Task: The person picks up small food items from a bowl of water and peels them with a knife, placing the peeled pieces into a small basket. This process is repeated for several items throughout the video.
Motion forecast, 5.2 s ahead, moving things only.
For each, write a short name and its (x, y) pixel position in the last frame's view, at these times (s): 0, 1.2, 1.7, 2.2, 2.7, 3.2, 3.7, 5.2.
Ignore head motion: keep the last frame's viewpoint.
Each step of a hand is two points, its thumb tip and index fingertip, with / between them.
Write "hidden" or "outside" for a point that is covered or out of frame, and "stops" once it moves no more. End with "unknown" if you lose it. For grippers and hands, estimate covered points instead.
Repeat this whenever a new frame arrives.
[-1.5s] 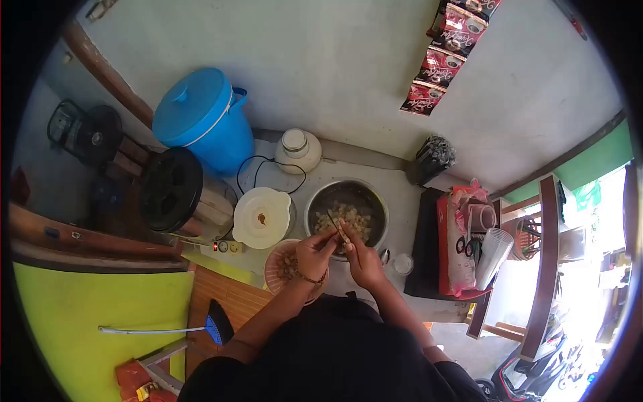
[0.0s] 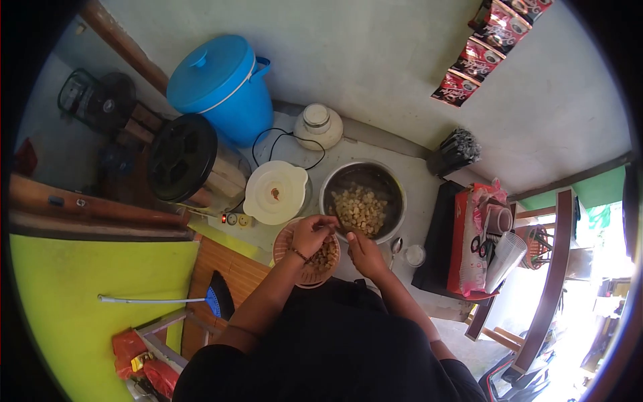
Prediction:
kitchen knife: (347, 232) (349, 228) (371, 217) (372, 215) (374, 214) (367, 215) (363, 216) (347, 233)
small tan food piece: hidden (335, 231) (365, 228) (365, 219) (361, 219) (362, 223) (357, 220) hidden
left hand: (330, 226)/(335, 221) (335, 235)/(333, 226) (361, 231)/(360, 223) (362, 222)/(361, 216) (360, 221)/(359, 214) (361, 226)/(360, 220) (355, 219)/(355, 215) (330, 261)/(329, 255)
right hand: (350, 234)/(345, 232) (355, 236)/(349, 227) (375, 222)/(371, 219) (376, 219)/(371, 214) (378, 216)/(370, 219) (371, 218)/(368, 219) (368, 219)/(364, 215) (344, 230)/(343, 232)

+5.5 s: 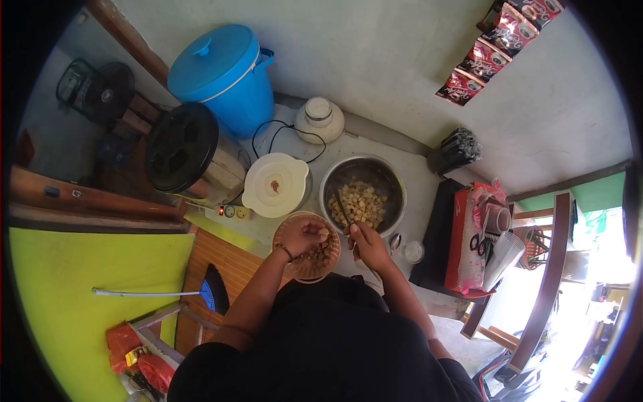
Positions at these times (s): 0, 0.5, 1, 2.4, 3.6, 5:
kitchen knife: (350, 226) (360, 216) (374, 211) (367, 216) (371, 212) (337, 225)
small tan food piece: (323, 232) (355, 212) (359, 208) (362, 216) (363, 217) hidden
left hand: (323, 237)/(322, 231) (354, 217)/(353, 211) (360, 213)/(362, 204) (361, 218)/(360, 214) (362, 218)/(362, 214) (320, 230)/(319, 227)
right hand: (354, 226)/(347, 233) (367, 221)/(365, 207) (380, 211)/(369, 210) (370, 220)/(370, 209) (374, 215)/(371, 211) (341, 228)/(338, 226)

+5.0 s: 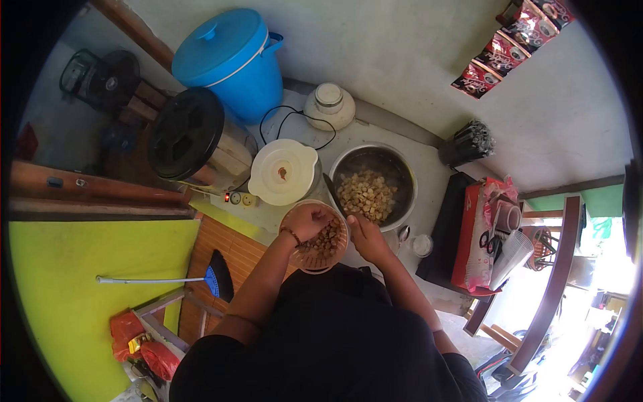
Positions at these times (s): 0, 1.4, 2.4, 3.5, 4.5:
kitchen knife: (346, 215) (375, 208) (376, 199) (373, 200) (372, 203)
small tan food piece: (323, 214) (369, 210) (370, 199) stops
left hand: (328, 220)/(327, 217) (366, 215)/(362, 209) (370, 204)/(367, 199) (365, 201)/(364, 195) (365, 202)/(365, 197)
right hand: (350, 218)/(347, 216) (379, 212)/(377, 202) (381, 201)/(378, 194) (378, 205)/(375, 195) (376, 207)/(375, 193)

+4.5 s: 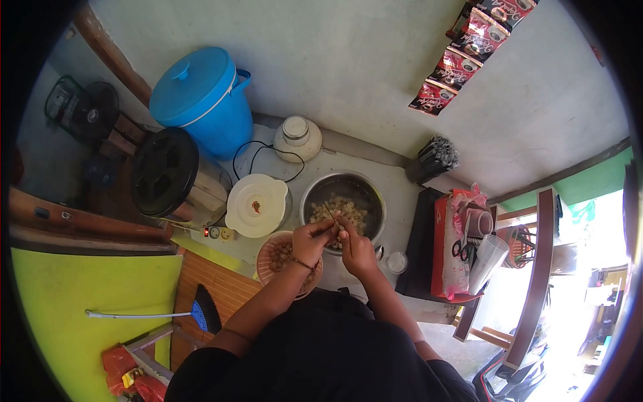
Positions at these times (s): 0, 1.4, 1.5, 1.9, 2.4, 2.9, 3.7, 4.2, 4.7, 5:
kitchen knife: (340, 228) (351, 226) (348, 228) (319, 242) (310, 243) (343, 231) (356, 225) (352, 227) (356, 229) (348, 226)
small tan food piece: hidden hidden hidden hidden (297, 256) (330, 227) (347, 229) (344, 231) stops
left hand: (333, 228)/(333, 223) (318, 229)/(319, 224) (311, 226)/(314, 220) (283, 260)/(284, 253) (295, 258)/(295, 254) (330, 230)/(331, 225) (347, 229)/(347, 226) (345, 231)/(344, 228) (338, 225)/(340, 223) (338, 226)/(339, 221)
right hand: (343, 231)/(341, 219) (341, 226)/(352, 205) (338, 225)/(348, 205) (313, 241)/(311, 234) (315, 249)/(313, 246) (345, 235)/(342, 223) (361, 224)/(355, 222) (358, 225)/(350, 230) (363, 224)/(349, 228) (352, 229)/(348, 220)

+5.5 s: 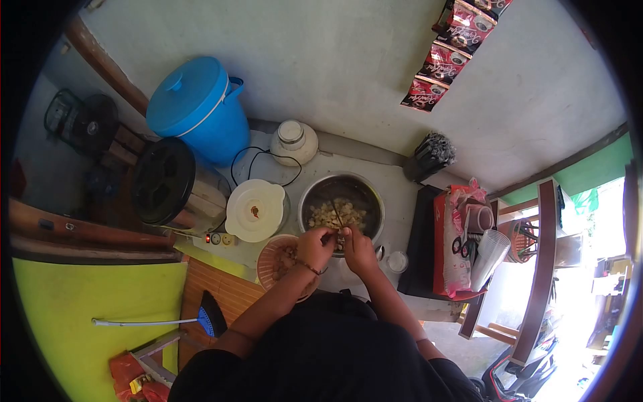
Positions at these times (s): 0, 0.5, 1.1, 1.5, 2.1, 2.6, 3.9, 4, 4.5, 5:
kitchen knife: (343, 228) (353, 234) (366, 229) (362, 230) (354, 236) (297, 260) (336, 237) (339, 236) (337, 228) (350, 225)
left hand: (336, 236)/(334, 231) (336, 246)/(344, 241) (337, 212)/(342, 198) (339, 238)/(340, 234) (327, 229)/(328, 225) (291, 264)/(284, 252) (328, 241)/(327, 233) (330, 239)/(330, 231) (331, 234)/(332, 231) (328, 227)/(331, 225)
right hand: (346, 230)/(348, 229) (350, 235)/(350, 234) (360, 229)/(361, 224) (356, 240)/(361, 226) (349, 242)/(354, 237) (301, 272)/(303, 263) (342, 245)/(340, 236) (345, 244)/(344, 234) (341, 238)/(343, 226) (354, 223)/(342, 228)

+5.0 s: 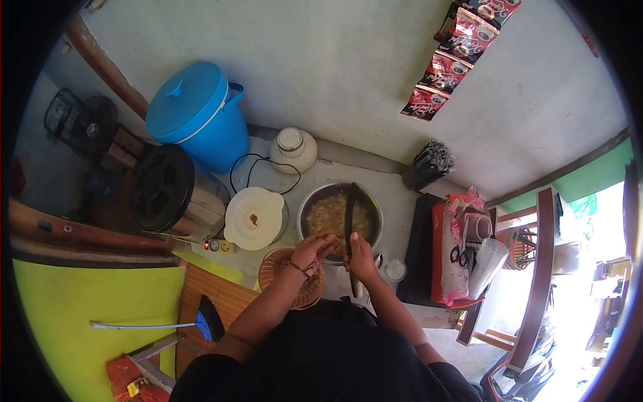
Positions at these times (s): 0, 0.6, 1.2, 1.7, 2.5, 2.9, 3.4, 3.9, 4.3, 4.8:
kitchen knife: (349, 235) (339, 235) (334, 237) (337, 234) (339, 235) (329, 245) (324, 251) (322, 249) (333, 242) (329, 240)
left hand: (327, 236)/(330, 234) (334, 242)/(335, 241) (328, 238)/(329, 234) (328, 239)/(329, 234) (326, 240)/(327, 235) (294, 268)/(290, 259) (298, 278)/(295, 269) (315, 251)/(318, 247) (329, 246)/(330, 247) (309, 246)/(311, 244)
right hand: (353, 233)/(340, 238) (342, 241)/(342, 238) (338, 243)/(338, 232) (341, 237)/(337, 235) (341, 236)/(342, 231) (330, 243)/(325, 242) (326, 253)/(318, 255) (327, 255)/(324, 242) (336, 247)/(337, 246) (330, 242)/(333, 230)

